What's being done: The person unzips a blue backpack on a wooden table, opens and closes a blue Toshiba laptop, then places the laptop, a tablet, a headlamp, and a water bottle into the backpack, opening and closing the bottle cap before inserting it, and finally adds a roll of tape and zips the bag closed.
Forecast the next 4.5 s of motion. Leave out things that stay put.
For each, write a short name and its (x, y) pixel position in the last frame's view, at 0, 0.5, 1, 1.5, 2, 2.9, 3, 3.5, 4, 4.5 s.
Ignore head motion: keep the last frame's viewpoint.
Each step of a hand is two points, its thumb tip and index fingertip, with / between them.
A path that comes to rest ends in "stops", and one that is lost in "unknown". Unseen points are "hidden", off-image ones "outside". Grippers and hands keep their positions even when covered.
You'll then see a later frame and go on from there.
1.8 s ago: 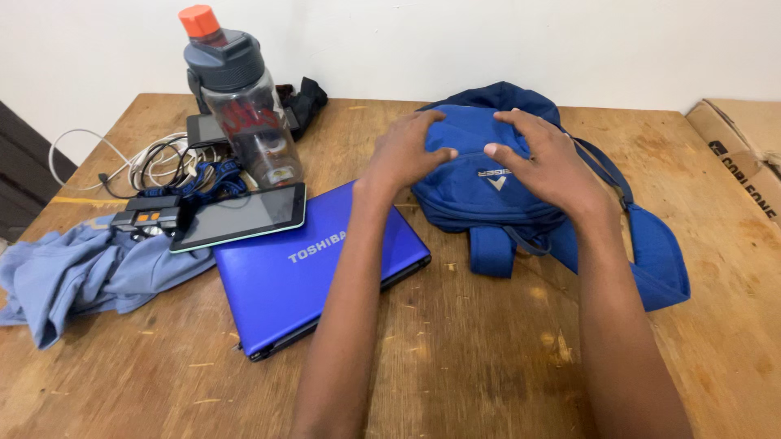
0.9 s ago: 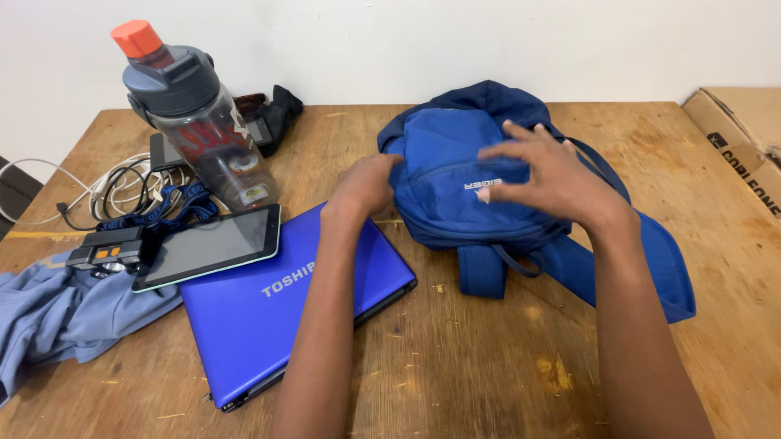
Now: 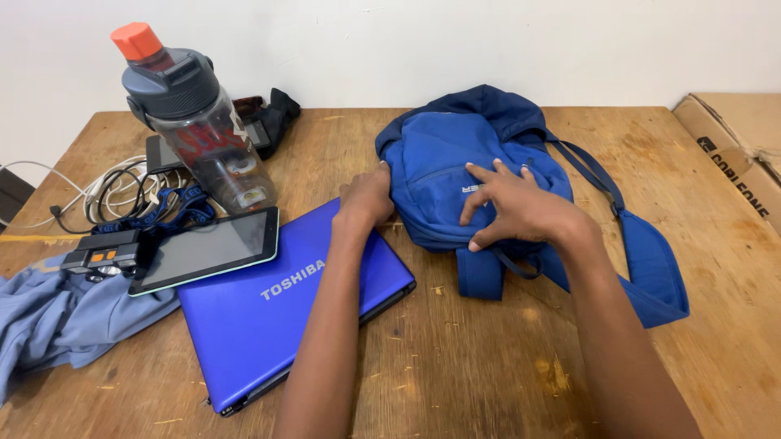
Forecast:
blue backpack: (470, 171) (483, 156) (500, 152) (528, 170) (522, 171) (495, 171) (492, 170) (494, 176) (466, 170) (459, 176)
left hand: (382, 197)/(382, 163) (407, 201)/(401, 185) (445, 180)/(438, 170) (447, 158)/(425, 174) (456, 196)/(458, 168) (404, 177)/(406, 155) (423, 192)/(434, 155) (455, 196)/(452, 180) (511, 197)/(499, 175) (448, 178)/(442, 173)
right hand: (476, 255)/(467, 225) (539, 168)/(539, 157) (563, 150)/(560, 139) (454, 194)/(456, 176) (472, 191)/(478, 179) (518, 170)/(535, 170) (517, 167)/(530, 166) (523, 181)/(538, 180) (551, 168)/(567, 175) (573, 168)/(587, 180)

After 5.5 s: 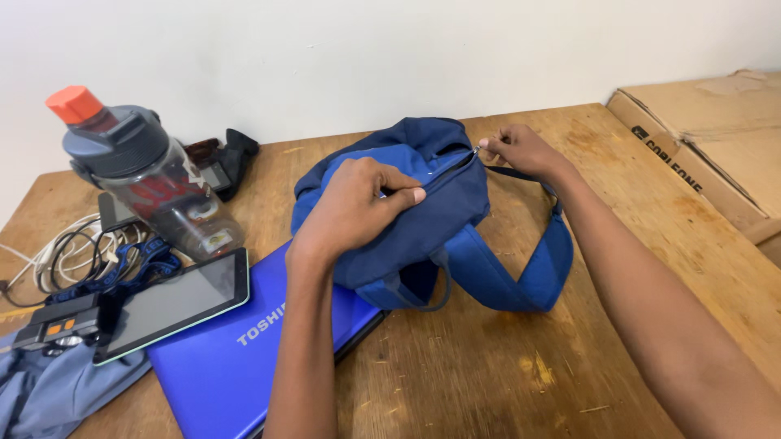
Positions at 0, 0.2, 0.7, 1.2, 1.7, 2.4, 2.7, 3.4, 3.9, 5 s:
blue backpack: (397, 198) (398, 196) (388, 193) (428, 195) (488, 184) (512, 180) stops
blue Toshiba laptop: (262, 341) (262, 341) (262, 341) (262, 341) (262, 341) (262, 341) (262, 341) (277, 330) (314, 306) (365, 259)
left hand: (419, 193)/(421, 184) (426, 197)/(426, 189) (439, 180)/(440, 175) (348, 211)/(345, 201) (354, 251)/(344, 227) (497, 228)/(464, 181) (362, 243)/(347, 207) (258, 287)/(266, 254) (246, 282)/(247, 243) (323, 328)/(338, 251)
right hand: (481, 144)/(492, 155) (475, 133)/(484, 132) (467, 223)/(473, 200) (523, 220)/(531, 202) (587, 227)/(590, 200) (601, 208)/(583, 184) (502, 183)/(499, 173) (297, 272)/(322, 227) (343, 229)/(359, 206) (401, 234)/(405, 191)

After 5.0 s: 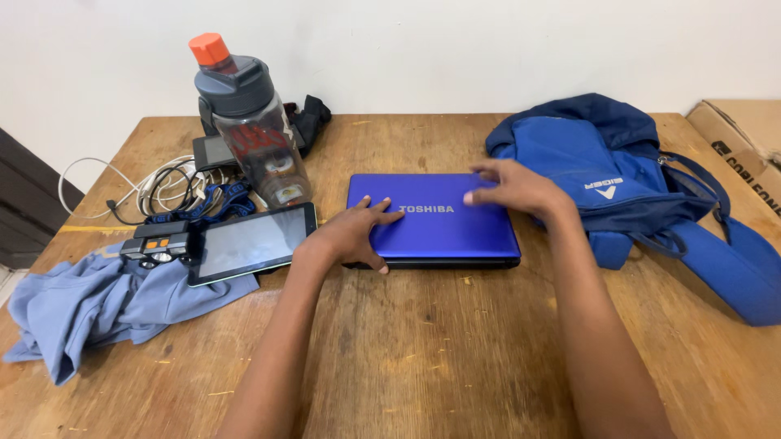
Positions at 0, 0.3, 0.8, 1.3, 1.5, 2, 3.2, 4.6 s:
blue Toshiba laptop: (432, 219) (425, 221) (428, 216) (420, 207) (416, 208) (446, 201) (437, 179) (429, 185)
left hand: (380, 278)/(402, 212) (377, 270)/(387, 220) (380, 255)/(382, 199) (366, 236)/(365, 193) (352, 217)/(347, 198) (381, 162)/(373, 162) (480, 169)/(455, 139) (385, 237)/(366, 150)
right hand: (466, 204)/(472, 167) (481, 284)/(436, 218) (483, 261)/(460, 216) (449, 206)/(469, 171) (458, 210)/(485, 180) (478, 229)/(505, 233) (496, 227)/(484, 179) (485, 225)/(477, 194)

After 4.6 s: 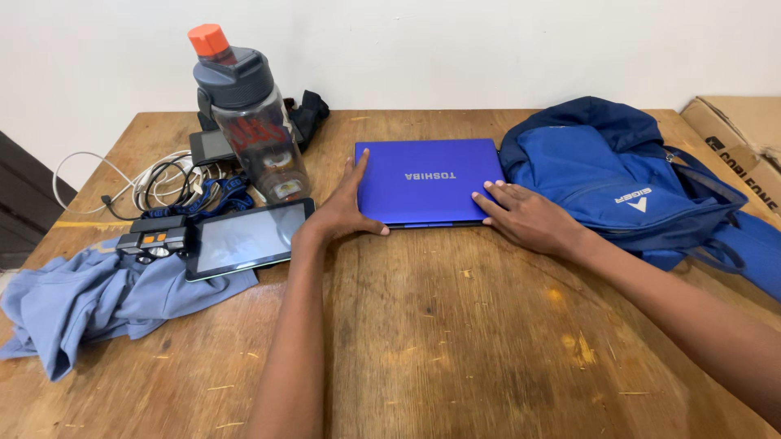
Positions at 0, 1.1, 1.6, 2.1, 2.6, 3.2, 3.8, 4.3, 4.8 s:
blue Toshiba laptop: (430, 183) (430, 162) (424, 149) (428, 148) (429, 148) (428, 145) (429, 150) (433, 146) (434, 156)
left hand: (385, 236)/(364, 149) (379, 229)/(358, 176) (375, 231)/(366, 172) (376, 228)/(366, 173) (375, 229)/(367, 180) (395, 196)/(375, 151) (408, 184)/(386, 157) (405, 169)/(368, 133) (368, 145)/(336, 114)
right hand: (485, 222)/(477, 191) (499, 81)/(515, 95) (475, 47)/(488, 65) (468, 47)/(474, 64) (473, 49)/(481, 66) (476, 92)/(480, 90) (492, 92)/(487, 71) (490, 87)/(492, 71) (498, 108)/(504, 90)

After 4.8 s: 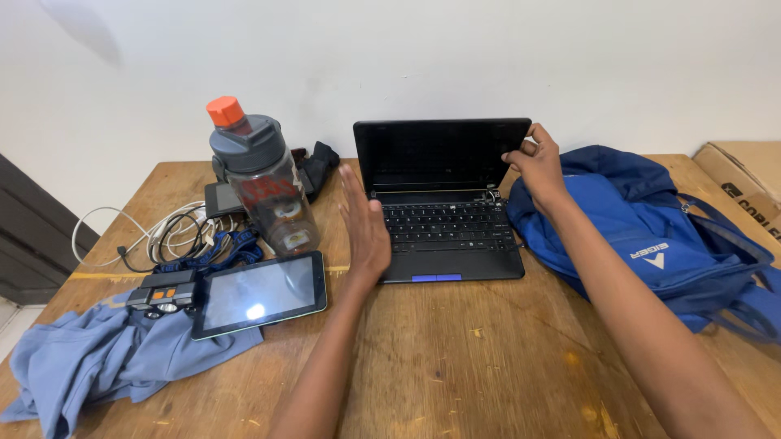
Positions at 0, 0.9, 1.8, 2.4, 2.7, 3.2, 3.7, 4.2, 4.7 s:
blue Toshiba laptop: (443, 202) (443, 229) (442, 226) (439, 226) (439, 226) (439, 213) (436, 201) (431, 194) (436, 199)
left hand: (375, 199)/(345, 166) (384, 224)/(382, 209) (388, 230)/(384, 215) (399, 288)/(407, 216) (399, 285)/(406, 216) (399, 223)/(388, 203) (401, 158)/(388, 155) (394, 132)/(374, 136) (403, 155)/(384, 157)
right hand: (506, 156)/(512, 139) (522, 192)/(511, 196) (513, 188)/(505, 186) (499, 220)/(496, 205) (491, 218)/(501, 196) (536, 163)/(504, 180) (478, 249)/(485, 209) (474, 251)/(479, 214) (472, 231)/(489, 201)

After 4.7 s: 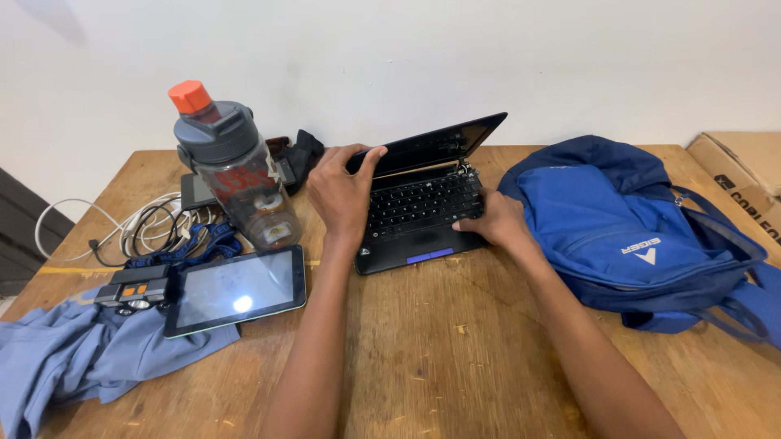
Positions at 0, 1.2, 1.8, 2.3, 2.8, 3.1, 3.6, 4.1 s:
blue Toshiba laptop: (420, 193) (424, 217) (423, 218) (422, 219) (424, 236) (424, 232) (425, 244) (424, 242)
left hand: (382, 147)/(363, 150) (387, 248)/(374, 233) (413, 191)/(400, 177) (432, 187)/(402, 173) (421, 196)/(400, 189) (414, 188)/(404, 180) (492, 306)/(482, 189) (496, 246)/(500, 204)
right hand: (458, 226)/(476, 195) (482, 212)/(483, 204) (475, 246)/(488, 185) (476, 222)/(487, 180) (464, 199)/(477, 183) (471, 197)/(479, 190) (513, 185)/(484, 193) (501, 196)/(487, 203)

